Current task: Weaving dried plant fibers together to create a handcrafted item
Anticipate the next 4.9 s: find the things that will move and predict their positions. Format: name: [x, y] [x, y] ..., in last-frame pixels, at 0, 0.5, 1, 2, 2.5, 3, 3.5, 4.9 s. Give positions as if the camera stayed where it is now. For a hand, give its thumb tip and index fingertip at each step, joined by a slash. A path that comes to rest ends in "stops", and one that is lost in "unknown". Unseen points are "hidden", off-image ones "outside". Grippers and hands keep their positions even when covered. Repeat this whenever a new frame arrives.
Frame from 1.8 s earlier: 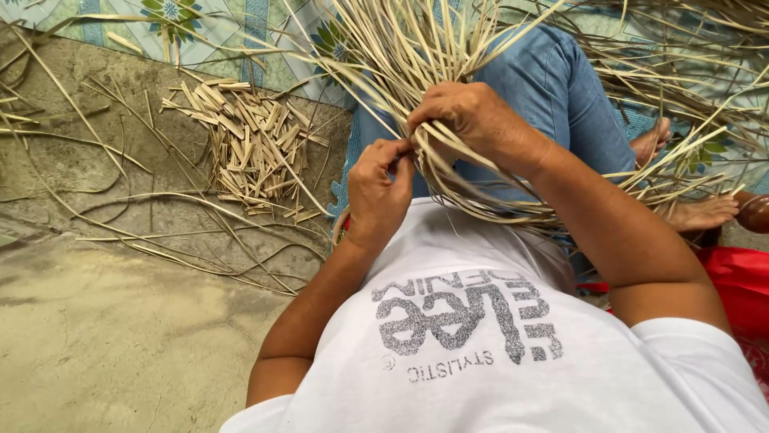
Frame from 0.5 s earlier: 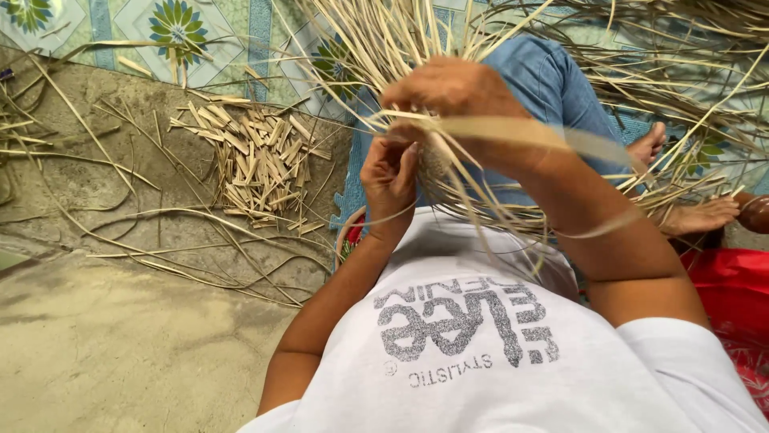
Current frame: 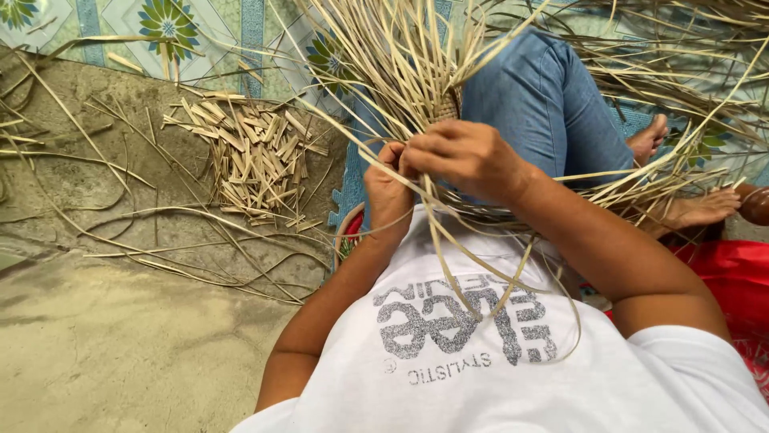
partly woven straw piece with long loose strands: [435, 135] [427, 134] [430, 136] [431, 128] stops
left hand: [411, 147]/[417, 153] [415, 152]/[412, 140] [420, 158]/[418, 145] [413, 143]/[419, 140] [391, 147]/[397, 141] [391, 144]/[396, 143] [388, 145]/[395, 143] [402, 144]/[411, 138]
right hand: [412, 162]/[404, 157] [407, 138]/[407, 125] [402, 125]/[404, 125] [411, 113]/[400, 105] [459, 119]/[464, 118] [458, 126]/[458, 122] [450, 131]/[456, 125] [439, 139]/[461, 127]

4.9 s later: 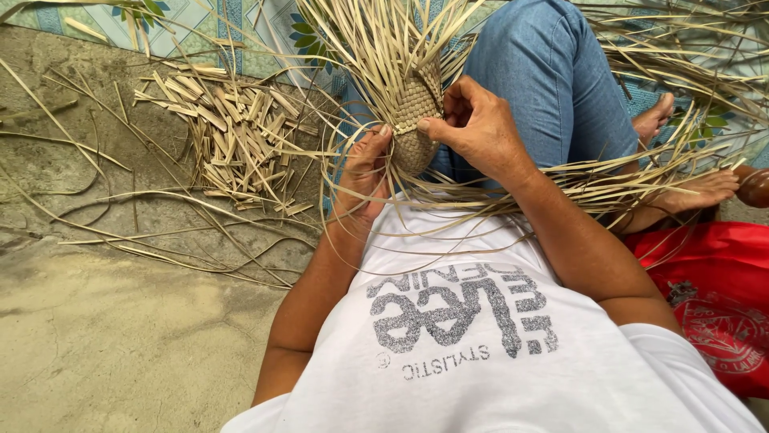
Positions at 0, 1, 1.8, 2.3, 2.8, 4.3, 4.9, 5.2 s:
left hand: [386, 133]/[396, 127] [392, 134]/[399, 133] [404, 136]/[399, 128] [406, 137]/[402, 127] [419, 143]/[412, 147] [404, 132]/[403, 138] [408, 139]/[398, 126] [412, 134]/[406, 126]
right hand: [425, 128]/[447, 115] [423, 131]/[452, 114] [423, 112]/[414, 107] [416, 116]/[412, 110] [388, 87]/[391, 89] [426, 138]/[417, 134] [423, 121]/[412, 114] [417, 123]/[408, 116]

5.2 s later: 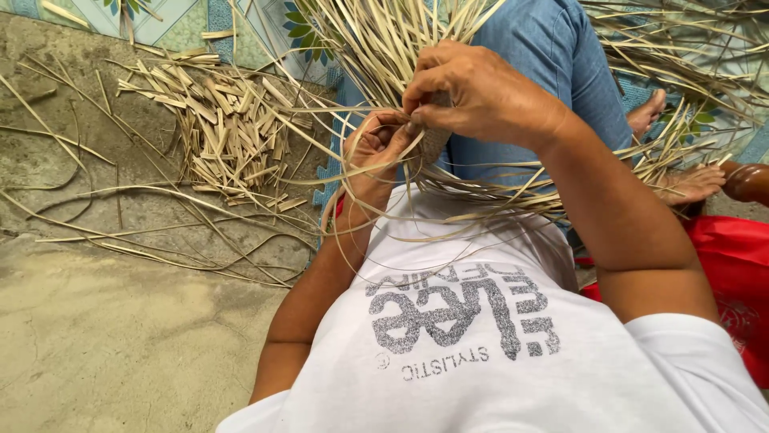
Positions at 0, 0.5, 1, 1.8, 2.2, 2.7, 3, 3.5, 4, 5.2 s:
partly woven straw piece with long loose strands: [424, 114] [430, 115] [431, 111] [431, 115] [439, 115] [440, 123] [437, 119] [434, 120] [442, 115] [430, 96]
left hand: [416, 129]/[410, 121] [427, 141]/[425, 132] [415, 125]/[419, 123] [431, 136]/[429, 125] [426, 130]/[420, 136] [428, 137]/[424, 144] [417, 136]/[415, 127] [416, 130]/[410, 125] [395, 136]/[403, 136] [384, 119]/[395, 126]
right hand: [422, 117]/[413, 111] [418, 93]/[411, 89] [426, 64]/[427, 60] [424, 122]/[420, 113] [440, 167]/[427, 157] [400, 87]/[404, 92] [419, 108]/[420, 103] [432, 127]/[425, 120] [372, 188]/[375, 144] [429, 224]/[401, 194]

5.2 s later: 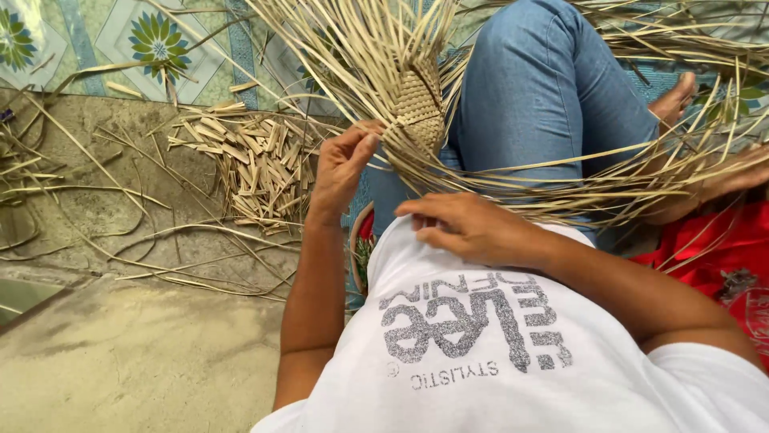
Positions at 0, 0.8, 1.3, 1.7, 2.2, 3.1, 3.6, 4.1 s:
partly woven straw piece with long loose strands: [415, 111] [418, 126] [414, 128] [418, 128] [428, 129] [385, 103] [387, 108] [398, 110]
left hand: [373, 138]/[385, 143] [398, 137]/[398, 138] [410, 139]/[394, 135] [405, 130]/[392, 120] [427, 141]/[410, 130] [345, 125]/[359, 119] [351, 118]/[363, 102] [330, 138]/[319, 124]
right hand: [424, 234]/[395, 207] [439, 182]/[447, 175] [403, 130]/[401, 117] [406, 125]/[409, 124] [420, 130]/[418, 125] [369, 176]/[374, 127] [480, 193]/[456, 185] [445, 131]/[457, 123]

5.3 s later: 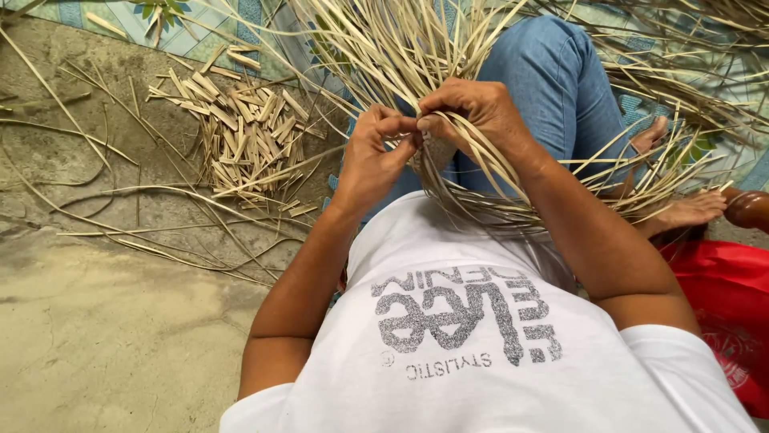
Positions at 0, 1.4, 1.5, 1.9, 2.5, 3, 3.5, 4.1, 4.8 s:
partly woven straw piece with long loose strands: [433, 120] [447, 118] [448, 119] [448, 129] [454, 129] [450, 133] [445, 133] [445, 131] [439, 126]
left hand: [416, 138]/[424, 134] [418, 127]/[417, 121] [419, 130]/[421, 130] [433, 139]/[432, 135] [440, 143]/[440, 149] [435, 151]/[429, 142] [446, 151]/[437, 150] [434, 151]/[434, 144] [424, 117]/[416, 125]
right hand: [420, 125]/[421, 114] [436, 151]/[425, 144] [437, 157]/[426, 153] [412, 111]/[413, 93] [423, 129]/[417, 123] [440, 148]/[434, 137] [431, 140]/[417, 134] [439, 144]/[441, 139] [446, 210]/[453, 197]

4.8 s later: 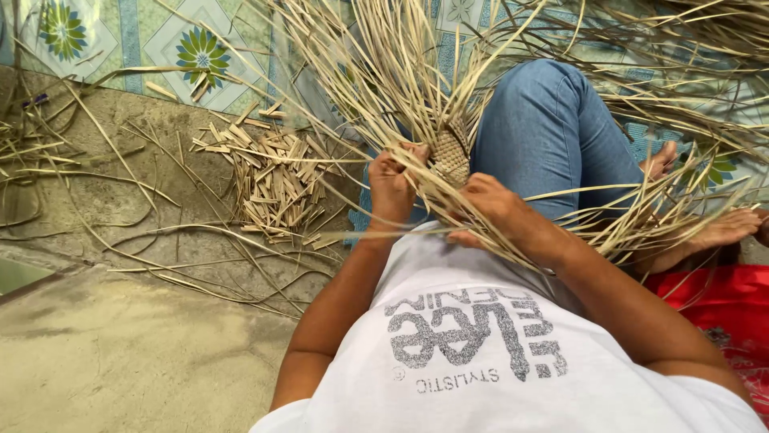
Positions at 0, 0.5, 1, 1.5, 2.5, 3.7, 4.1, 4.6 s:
partly woven straw piece with long loose strands: [442, 154] [454, 155] [457, 145] [453, 151] [452, 146] [438, 145] [449, 156] [440, 147]
left hand: [428, 147]/[422, 154] [416, 134]/[411, 137] [287, 83]/[310, 93] [435, 199]/[421, 150] [415, 115]/[419, 75] [416, 177]/[408, 168] [441, 181]/[437, 169] [428, 164]/[416, 156]
right hand: [451, 231]/[457, 219] [469, 251]/[481, 245] [689, 211]/outside [760, 108]/[739, 136] [456, 207]/[466, 212] [578, 36]/[561, 35] [644, 150]/[640, 145] [440, 147]/[433, 147]

